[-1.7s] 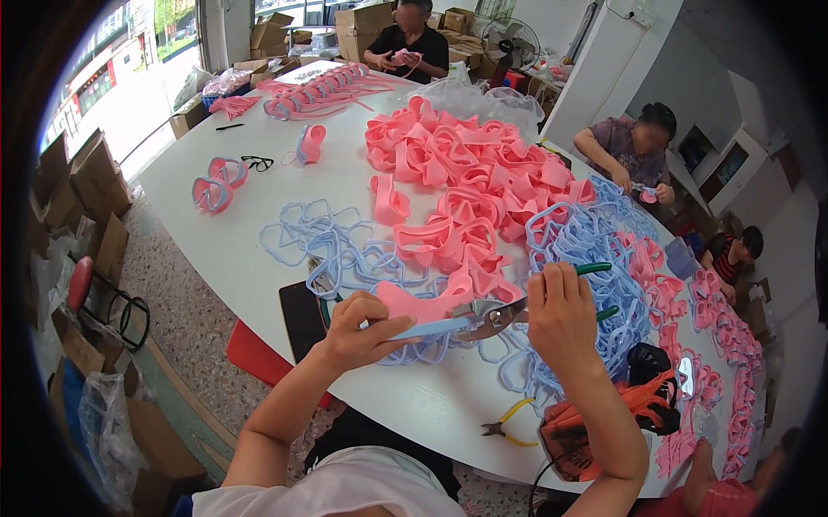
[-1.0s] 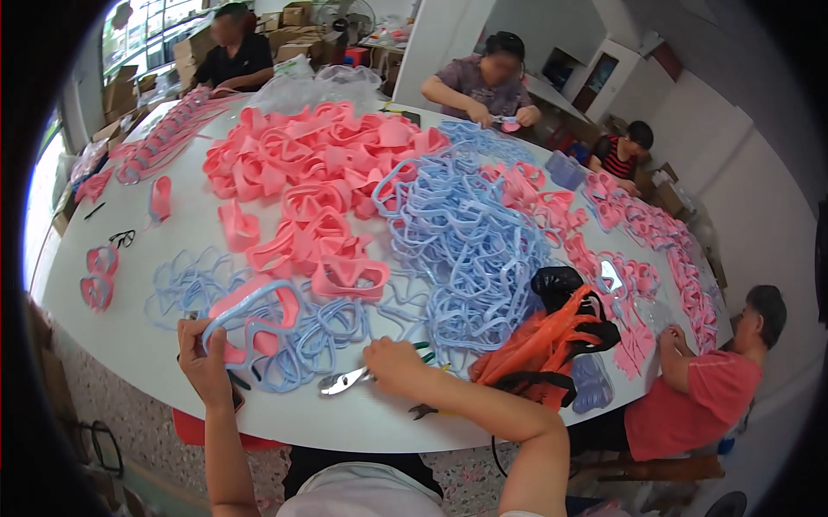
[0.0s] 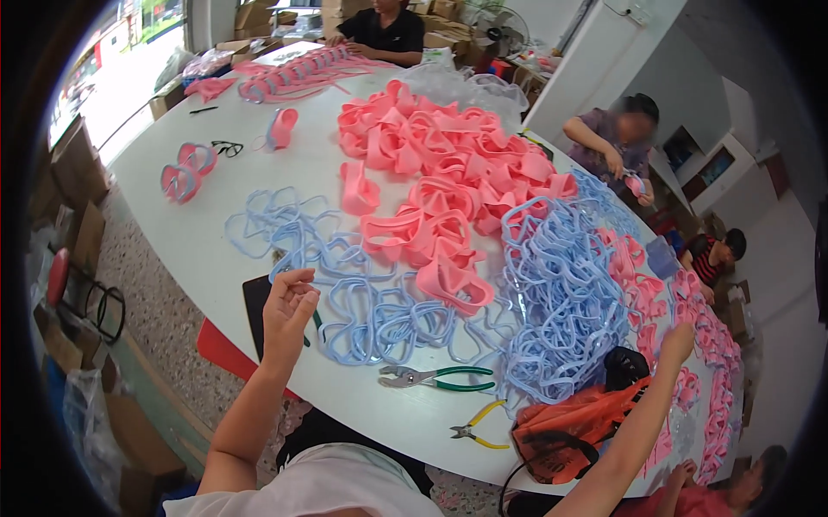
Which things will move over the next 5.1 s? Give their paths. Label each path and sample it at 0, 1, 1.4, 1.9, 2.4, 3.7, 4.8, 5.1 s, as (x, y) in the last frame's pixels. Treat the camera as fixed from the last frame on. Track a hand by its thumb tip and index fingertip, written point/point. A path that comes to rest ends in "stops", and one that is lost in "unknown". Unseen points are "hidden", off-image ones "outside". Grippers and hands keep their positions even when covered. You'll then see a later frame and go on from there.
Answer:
light blue mask frame: hidden (467, 296) (423, 301) (382, 307) (402, 311) (438, 335) stops
pink silicone mask skirt: (454, 286) (454, 286) (454, 286) (441, 284) (440, 302) (437, 342) (440, 345) (443, 345)
left hand: (316, 295)/(311, 272) (341, 316)/(349, 299) (367, 278)/(391, 293) (336, 284)/(349, 284) (341, 295)/(364, 281) (407, 316)/(407, 301) (413, 321)/(420, 301) (407, 312)/(425, 297)
right hand: (673, 327)/(677, 330) (474, 308)/(474, 308) (447, 356)/(446, 348) (469, 304)/(465, 285) (477, 298)/(464, 291) (471, 348)/(468, 333) (479, 339)/(481, 323) (479, 340)/(482, 321)

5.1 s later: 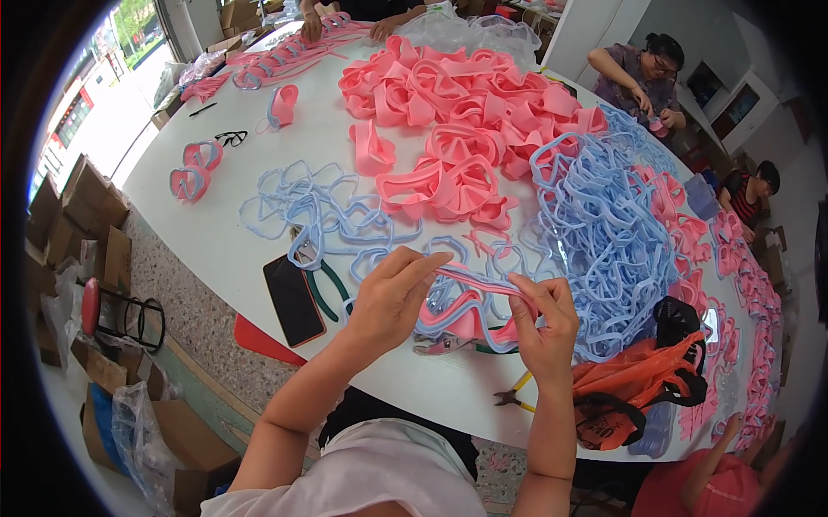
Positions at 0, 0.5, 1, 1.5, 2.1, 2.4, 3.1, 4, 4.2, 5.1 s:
pink silicone mask skirt: (472, 310) (483, 308) (481, 304) (475, 305) (474, 301) (482, 302) (485, 307) (469, 327) (465, 330) (472, 321)
left hand: (429, 276)/(447, 257) (427, 265)/(442, 245) (421, 268)/(438, 247) (415, 267)/(431, 249) (413, 266)/(427, 246) (426, 272)/(439, 253) (432, 273)/(445, 254) (440, 292)/(450, 274) (444, 300)/(447, 279) (443, 357)/(448, 289)
right hand: (514, 299)/(517, 277) (523, 356)/(487, 283) (497, 327)/(491, 282) (493, 341)/(482, 292) (472, 358)/(471, 295) (464, 353)/(476, 290) (447, 328)/(478, 285) (505, 314)/(508, 290) (501, 308)/(498, 292) (534, 327)/(542, 268)

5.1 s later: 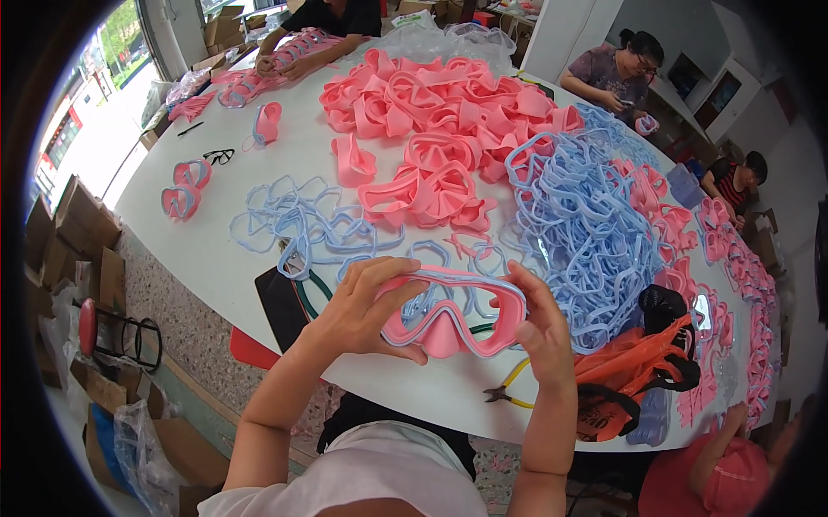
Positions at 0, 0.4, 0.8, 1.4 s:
light blue mask frame: (449, 306) (450, 308) (416, 307) (358, 303)
pink silicone mask skirt: (448, 315) (450, 316) (415, 314) (348, 308)
left hand: (426, 354)/(424, 287) (430, 356)/(427, 291) (406, 348)/(390, 283) (314, 334)/(304, 279)
right hand: (509, 319)/(514, 263) (509, 312)/(505, 282) (516, 309)/(525, 283) (624, 341)/(631, 334)

